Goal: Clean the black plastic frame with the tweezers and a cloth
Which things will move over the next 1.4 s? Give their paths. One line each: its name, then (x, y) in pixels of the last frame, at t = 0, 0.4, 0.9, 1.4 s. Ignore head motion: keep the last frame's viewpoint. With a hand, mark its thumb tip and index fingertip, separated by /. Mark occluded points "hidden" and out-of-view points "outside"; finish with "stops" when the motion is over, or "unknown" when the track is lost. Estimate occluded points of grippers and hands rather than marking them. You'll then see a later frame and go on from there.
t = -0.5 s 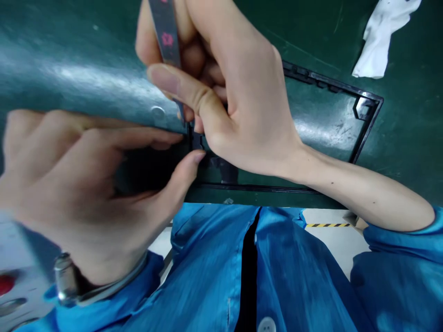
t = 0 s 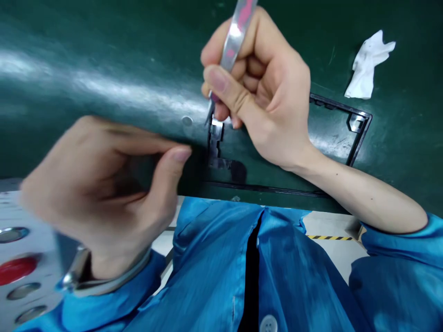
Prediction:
pink and silver metal tweezers: (230, 51) hidden (274, 155) (245, 153)

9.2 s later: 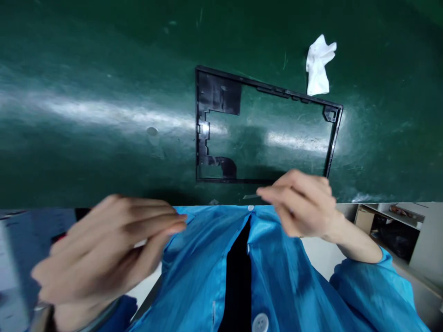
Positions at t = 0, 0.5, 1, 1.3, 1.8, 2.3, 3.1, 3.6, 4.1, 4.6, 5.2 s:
black plastic frame: (264, 132) (238, 137) (240, 174) (236, 180) (232, 178) stops
pink and silver metal tweezers: (270, 195) (242, 174) (194, 133) (179, 106) (177, 102) (178, 102) (182, 107) (183, 113) (182, 118) (174, 112) (181, 127)
left hand: (175, 219)/(188, 227) (181, 154)/(171, 119) (218, 209)/(204, 185) (201, 204)/(199, 177) (194, 205)/(196, 178) (194, 204)/(196, 176) (195, 204)/(194, 176) (194, 204)/(197, 177) (194, 204)/(196, 173) (193, 205)/(196, 174) (196, 203)/(199, 175)
right hand: (274, 192)/(263, 194) (237, 174)/(229, 169) (194, 127)/(183, 135) (166, 94)/(174, 119) (155, 81)/(167, 120) (155, 81)/(180, 119) (158, 87)/(179, 127) (160, 92)/(178, 131) (163, 102)/(179, 124) (165, 103)/(181, 125) (171, 117)/(178, 130)

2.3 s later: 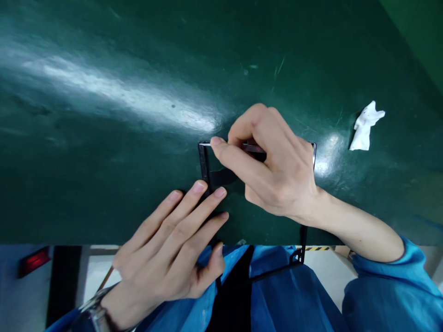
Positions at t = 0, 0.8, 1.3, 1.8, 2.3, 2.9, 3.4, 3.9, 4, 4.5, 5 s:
pink and silver metal tweezers: (241, 148) (239, 148) (239, 154) (238, 161) (237, 159) (237, 172) (238, 166) (237, 166) (237, 172) (240, 159) (238, 168)
right hand: (230, 130)/(235, 160) (227, 130)/(228, 164) (229, 137)/(224, 166) (233, 150)/(229, 161) (235, 153)/(237, 169) (233, 163)/(231, 172) (235, 161)/(229, 164) (237, 159)/(233, 166) (234, 160)/(233, 171) (240, 156)/(230, 157) (232, 163)/(230, 163)

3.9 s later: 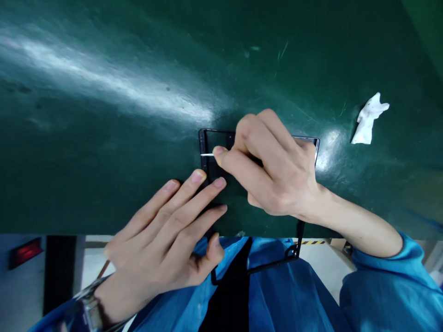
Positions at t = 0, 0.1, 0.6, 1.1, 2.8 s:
pink and silver metal tweezers: (237, 157) (237, 163) (240, 151) (237, 160) (239, 133)
right hand: (237, 148)/(232, 157) (233, 150)/(233, 162) (239, 146)/(229, 148) (231, 154)/(229, 154) (230, 131)/(185, 156)

